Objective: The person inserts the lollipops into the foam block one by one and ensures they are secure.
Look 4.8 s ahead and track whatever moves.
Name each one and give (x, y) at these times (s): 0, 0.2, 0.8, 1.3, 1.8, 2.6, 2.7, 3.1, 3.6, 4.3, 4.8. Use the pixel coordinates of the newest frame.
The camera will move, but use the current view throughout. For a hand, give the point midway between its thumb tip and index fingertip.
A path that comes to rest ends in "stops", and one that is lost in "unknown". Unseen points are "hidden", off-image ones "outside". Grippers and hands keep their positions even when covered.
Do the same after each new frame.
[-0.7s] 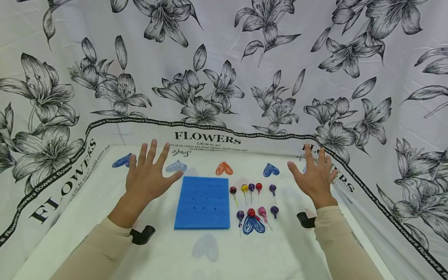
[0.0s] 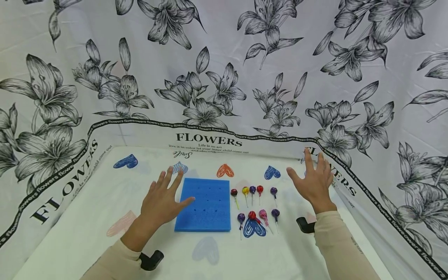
purple and red lollipop: (274, 191) (274, 191) (274, 191) (274, 191) (274, 191) (274, 191) (274, 191) (272, 193) (272, 193) (275, 179) (267, 165)
left hand: (182, 186) (184, 193) (188, 207) (187, 213) stops
right hand: (295, 159) (293, 160) (286, 164) (284, 166) (278, 171) (273, 183) (272, 185) (270, 190) (269, 191) (272, 178) (266, 163)

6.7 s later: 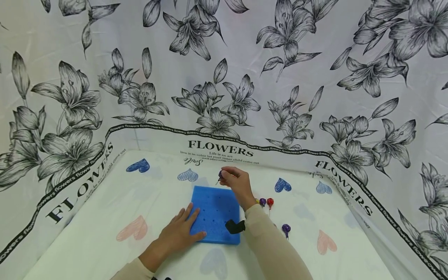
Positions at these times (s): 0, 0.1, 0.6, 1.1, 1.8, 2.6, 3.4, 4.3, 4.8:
purple and red lollipop: (221, 175) (219, 176) (214, 180) (212, 185) (209, 192) stops
right hand: (217, 171) (215, 172) (209, 177) (206, 181) (203, 187) (211, 179) (238, 162) (272, 168) (271, 180)

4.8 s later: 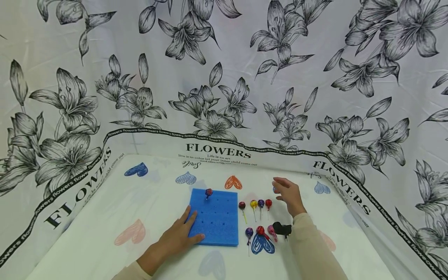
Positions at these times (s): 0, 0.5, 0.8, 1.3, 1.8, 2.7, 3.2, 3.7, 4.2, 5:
red lollipop: (268, 204) (268, 204) (268, 204) (268, 204) (269, 204) (268, 187) (256, 181) (244, 179) (231, 182) (223, 188)
right hand: (269, 181) (266, 190) (265, 193) (264, 198) (264, 200) (266, 184) (254, 179) (242, 177) (228, 179) (219, 186)

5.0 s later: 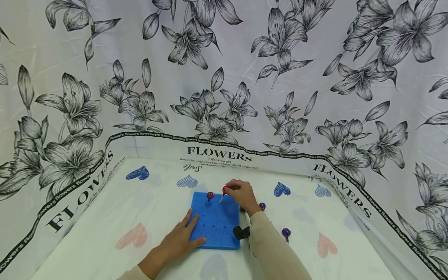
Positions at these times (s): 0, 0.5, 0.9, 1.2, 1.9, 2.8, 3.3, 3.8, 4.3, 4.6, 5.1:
purple lollipop: (262, 206) (262, 206) (262, 206) (262, 206) (262, 206) (262, 206) (262, 206) (262, 206) (262, 208) (264, 205) (266, 192)
right hand: (220, 189) (218, 192) (216, 195) (220, 192) (245, 175) (263, 182) (260, 194) (259, 201) (257, 205) (259, 202) (260, 190)

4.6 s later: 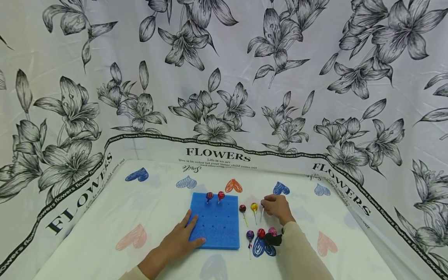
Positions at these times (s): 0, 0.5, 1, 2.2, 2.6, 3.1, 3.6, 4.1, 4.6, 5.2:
purple lollipop: (262, 205) (264, 192) (256, 187) (234, 187) (231, 192) (230, 195) stops
right hand: (258, 202) (259, 190) (252, 183) (230, 184) (227, 189) (225, 192) (224, 197) (228, 192) (244, 179) (252, 183)

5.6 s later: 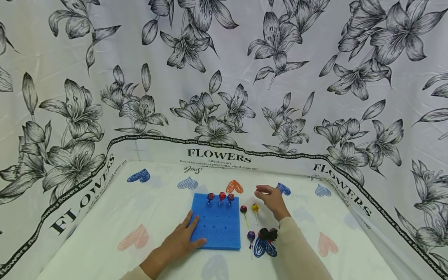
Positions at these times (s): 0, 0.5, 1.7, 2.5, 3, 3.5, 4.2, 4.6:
yellow lollipop: (255, 208) (255, 208) (254, 207) (251, 187) (240, 186) (228, 188) (217, 189) (210, 196)
right hand: (251, 191) (249, 198) (249, 203) (244, 185) (234, 182) (224, 183) (213, 187) (206, 194)

